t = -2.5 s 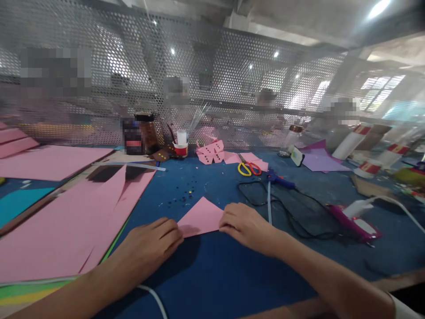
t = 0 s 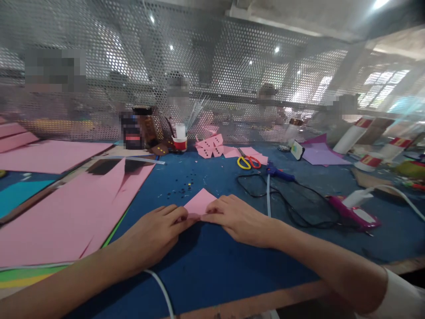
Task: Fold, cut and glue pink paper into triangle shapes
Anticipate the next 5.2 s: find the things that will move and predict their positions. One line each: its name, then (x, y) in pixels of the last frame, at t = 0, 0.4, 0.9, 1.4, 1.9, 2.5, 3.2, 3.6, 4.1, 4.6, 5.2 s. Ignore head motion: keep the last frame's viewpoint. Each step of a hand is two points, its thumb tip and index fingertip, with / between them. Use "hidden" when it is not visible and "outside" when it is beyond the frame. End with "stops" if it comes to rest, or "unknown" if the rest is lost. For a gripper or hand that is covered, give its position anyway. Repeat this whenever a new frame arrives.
left hand: (174, 227)/(196, 221) (173, 228)/(200, 219) (174, 229)/(199, 219) (173, 227)/(200, 220) (174, 228)/(199, 221) (173, 228)/(198, 221) (198, 216)/(189, 222) (190, 218)/(192, 219) (183, 220)/(182, 219) (177, 223)/(172, 221) (163, 225)/(153, 221)
right hand: (219, 220)/(199, 220) (223, 218)/(205, 223) (213, 217)/(216, 211) (230, 213)/(222, 211) (243, 210)/(225, 211) (249, 208)/(227, 211) (221, 213)/(220, 210) stops

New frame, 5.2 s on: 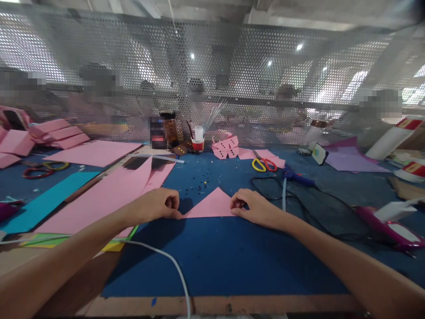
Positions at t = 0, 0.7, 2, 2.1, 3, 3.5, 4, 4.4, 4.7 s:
left hand: (182, 216)/(173, 211) (199, 214)/(200, 218) (198, 208)/(198, 211) (198, 208)/(198, 211) (192, 217)/(213, 214) (196, 216)/(213, 216) (217, 208)/(209, 211) (214, 209)/(210, 211) (206, 211)/(202, 212)
right hand: (234, 211)/(232, 209) (234, 206)/(232, 207) (233, 210)/(238, 209) (233, 210)/(238, 209) (233, 213)/(216, 212) (231, 207)/(228, 211) (228, 209)/(230, 209) (238, 209)/(235, 208) (244, 210)/(237, 210)

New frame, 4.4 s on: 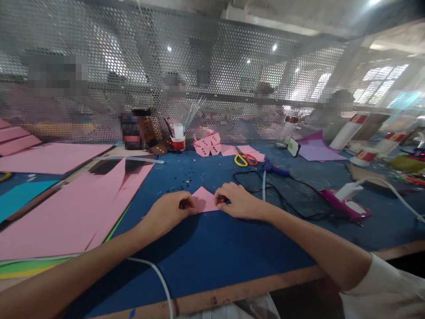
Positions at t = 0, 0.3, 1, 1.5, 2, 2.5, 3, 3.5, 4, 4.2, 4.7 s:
pink paper triangle with folded edge: (203, 201) (202, 202) (201, 203) (201, 202) (202, 202) (200, 202) (199, 178) (192, 184) (200, 203) (199, 200) (202, 200)
left hand: (197, 208)/(193, 211) (188, 211)/(184, 212) (171, 216)/(168, 216) (163, 218)/(159, 217) (157, 221)/(154, 218) (158, 220)/(153, 219) (184, 199)/(185, 203) (190, 197)/(192, 201) (197, 209)/(194, 216) (196, 205)/(191, 217) (200, 208)/(194, 213)
right hand: (221, 205)/(218, 205) (227, 205)/(220, 206) (232, 205)/(223, 206) (237, 205)/(225, 206) (243, 205)/(226, 206) (225, 201)/(222, 201) (220, 192)/(221, 194) (207, 205)/(210, 204) (210, 202)/(213, 205) (213, 189)/(215, 205) (211, 194)/(216, 202)

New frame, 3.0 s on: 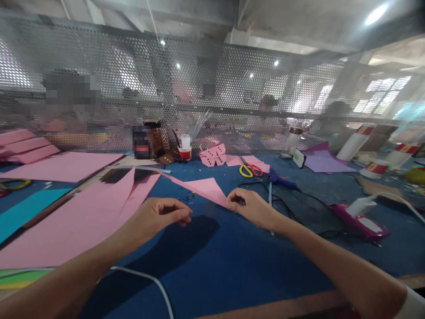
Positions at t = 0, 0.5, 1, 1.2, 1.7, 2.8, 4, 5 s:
pink paper triangle with folded edge: (206, 189) (200, 196) (208, 215) (206, 212) (209, 212) (207, 212) (218, 220) (216, 233)
blue hot glue gun: (281, 181) (281, 181) (281, 181) (281, 181) (281, 181) (278, 176) (238, 185) (232, 197)
left hand: (192, 211)/(192, 215) (198, 209)/(199, 213) (204, 221)/(201, 229) (204, 218)/(198, 229) (208, 221)/(201, 225) (202, 217)/(192, 221) (213, 223)/(203, 219) (193, 248)/(194, 250)
right hand: (227, 204)/(228, 206) (214, 218)/(217, 217) (217, 214)/(220, 217) (221, 201)/(223, 218) (219, 206)/(223, 214) (286, 182)/(283, 176) (232, 198)/(230, 196) (228, 212)/(223, 210)

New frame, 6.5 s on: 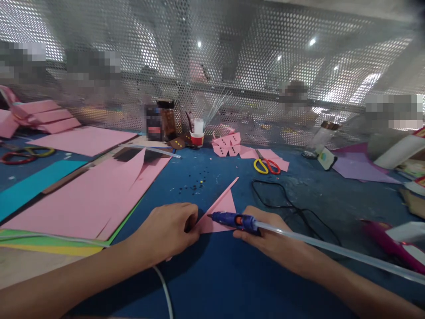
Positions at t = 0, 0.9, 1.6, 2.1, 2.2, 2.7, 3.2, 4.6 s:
blue hot glue gun: (238, 221) (234, 222) (236, 217) (241, 210) (241, 208) (245, 202) (244, 204) (305, 183)
left hand: (192, 228)/(189, 229) (194, 228)/(190, 228) (193, 228)/(190, 228) (193, 227)/(191, 227) (194, 227)/(191, 227) (195, 228)/(191, 229) (194, 228)/(190, 228) (192, 219)/(188, 223)
right hand: (235, 233)/(248, 233) (233, 232)/(246, 232) (237, 226)/(249, 229) (241, 220)/(251, 222) (241, 218)/(251, 220) (244, 212)/(249, 212) (243, 214)/(250, 216) (308, 189)/(310, 181)

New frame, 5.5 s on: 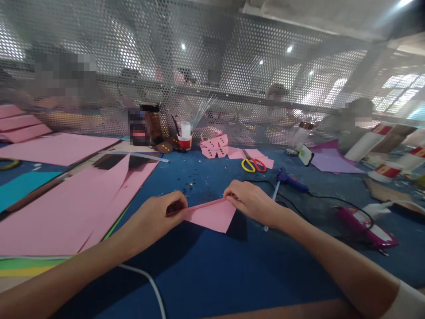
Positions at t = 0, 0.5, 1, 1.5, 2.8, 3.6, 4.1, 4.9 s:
pink paper triangle with folded edge: (214, 214) (213, 225) stops
left hand: (186, 209)/(185, 213) (187, 213)/(190, 217) (188, 218)/(193, 223) (186, 221)/(201, 218) (192, 218)/(209, 216) (190, 217)/(211, 214) (186, 217)/(206, 216) (179, 220)/(190, 223)
right hand: (230, 197)/(227, 199) (231, 208)/(228, 211) (235, 213)/(234, 217) (232, 215)/(227, 215) (232, 217)/(219, 215) (235, 214)/(226, 217) (240, 212)/(238, 217) (242, 209)/(242, 214)

